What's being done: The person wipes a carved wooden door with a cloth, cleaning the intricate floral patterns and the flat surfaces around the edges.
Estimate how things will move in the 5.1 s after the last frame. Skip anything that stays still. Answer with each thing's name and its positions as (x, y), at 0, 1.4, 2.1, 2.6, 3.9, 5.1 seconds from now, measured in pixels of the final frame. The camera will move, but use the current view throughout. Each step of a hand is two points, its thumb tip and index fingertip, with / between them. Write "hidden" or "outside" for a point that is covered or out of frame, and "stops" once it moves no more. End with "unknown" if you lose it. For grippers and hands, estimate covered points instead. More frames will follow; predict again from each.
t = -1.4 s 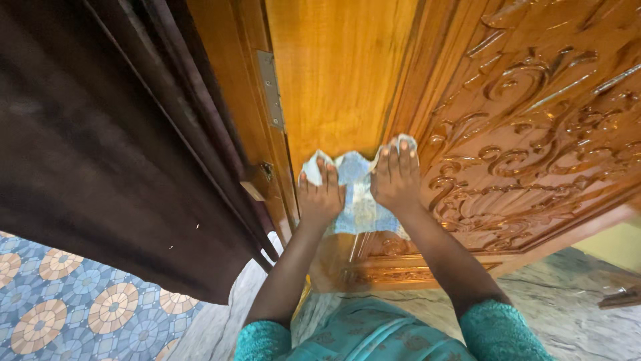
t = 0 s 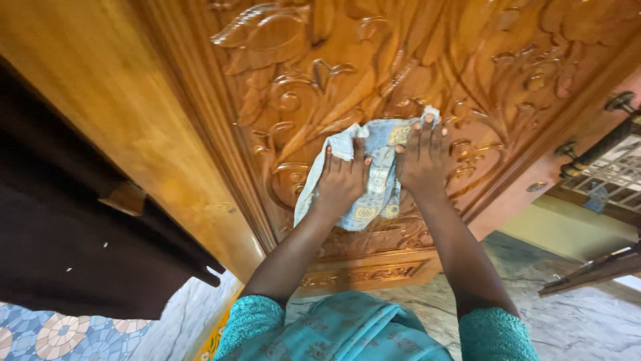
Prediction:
blue patterned cloth: (373, 172) (486, 149) (461, 180) (482, 124) (407, 149) (301, 174)
left hand: (369, 162)/(357, 141) (483, 147)/(473, 126) (456, 181)/(449, 164) (469, 128)/(446, 94) (393, 154)/(360, 128) (295, 177)/(256, 151)
right hand: (400, 145)/(418, 123) (505, 123)/(544, 89) (467, 158)/(509, 134) (493, 102)/(555, 58) (408, 132)/(447, 98) (304, 159)/(330, 128)

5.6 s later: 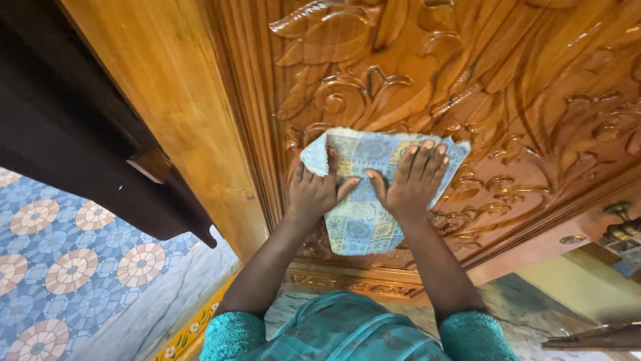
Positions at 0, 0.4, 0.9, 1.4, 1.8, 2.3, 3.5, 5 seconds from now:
blue patterned cloth: (369, 187) (351, 188) (313, 167) (254, 163) (239, 150) (254, 182) (311, 158) (457, 193)
left hand: (356, 181)/(330, 148) (338, 180)/(308, 149) (295, 167)/(259, 134) (242, 155)/(201, 124) (235, 134)/(192, 96) (259, 161)/(232, 134) (308, 154)/(280, 123) (467, 177)/(464, 152)
right hand: (370, 171)/(414, 146) (350, 170)/(385, 145) (305, 163)/(336, 132) (262, 156)/(277, 127) (250, 130)/(254, 94) (254, 149)/(261, 123) (317, 146)/(329, 120) (476, 165)/(496, 146)

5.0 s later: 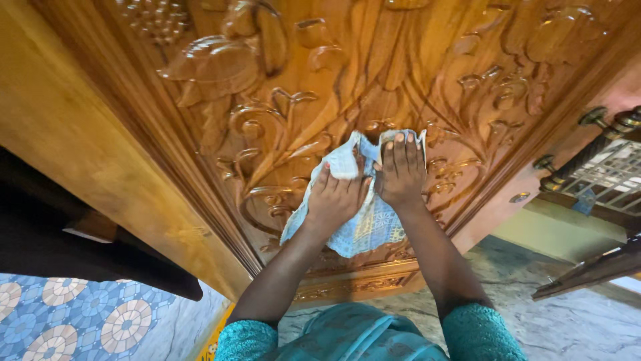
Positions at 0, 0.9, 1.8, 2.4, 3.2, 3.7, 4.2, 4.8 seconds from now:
blue patterned cloth: (365, 196) (461, 168) (465, 153) (428, 195) (466, 145) (456, 146) (440, 149) (396, 149)
left hand: (368, 178)/(357, 155) (466, 163)/(469, 145) (483, 114)/(492, 93) (447, 135)/(455, 114) (444, 123)/(457, 75) (380, 149)/(376, 113) (357, 152)/(354, 121) (347, 162)/(346, 129)
right hand: (378, 162)/(389, 140) (477, 142)/(494, 121) (419, 150)/(448, 121) (406, 185)/(418, 168) (438, 132)/(450, 111) (437, 131)/(444, 115) (423, 148)/(429, 136) (379, 144)/(387, 125)

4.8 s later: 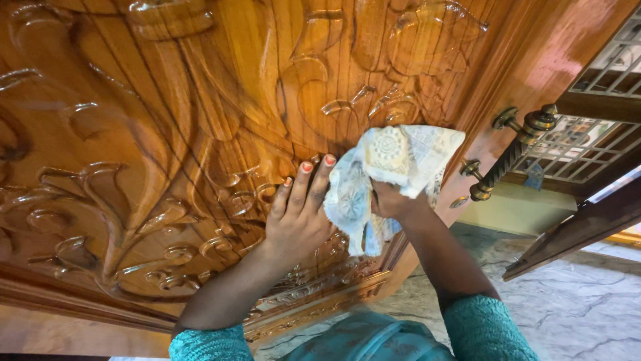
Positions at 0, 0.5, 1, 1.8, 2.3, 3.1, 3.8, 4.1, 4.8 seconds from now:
blue patterned cloth: (386, 175) (429, 142) (444, 151) (390, 166) (446, 159) (380, 173) (454, 153) (443, 148) (425, 152)
right hand: (366, 172)/(371, 151) (410, 130)/(419, 110) (423, 144)/(416, 141) (370, 158)/(372, 155) (417, 142)/(414, 145) (366, 166)/(368, 160) (423, 141)/(424, 137) (427, 143)/(431, 136) (415, 154)/(422, 143)

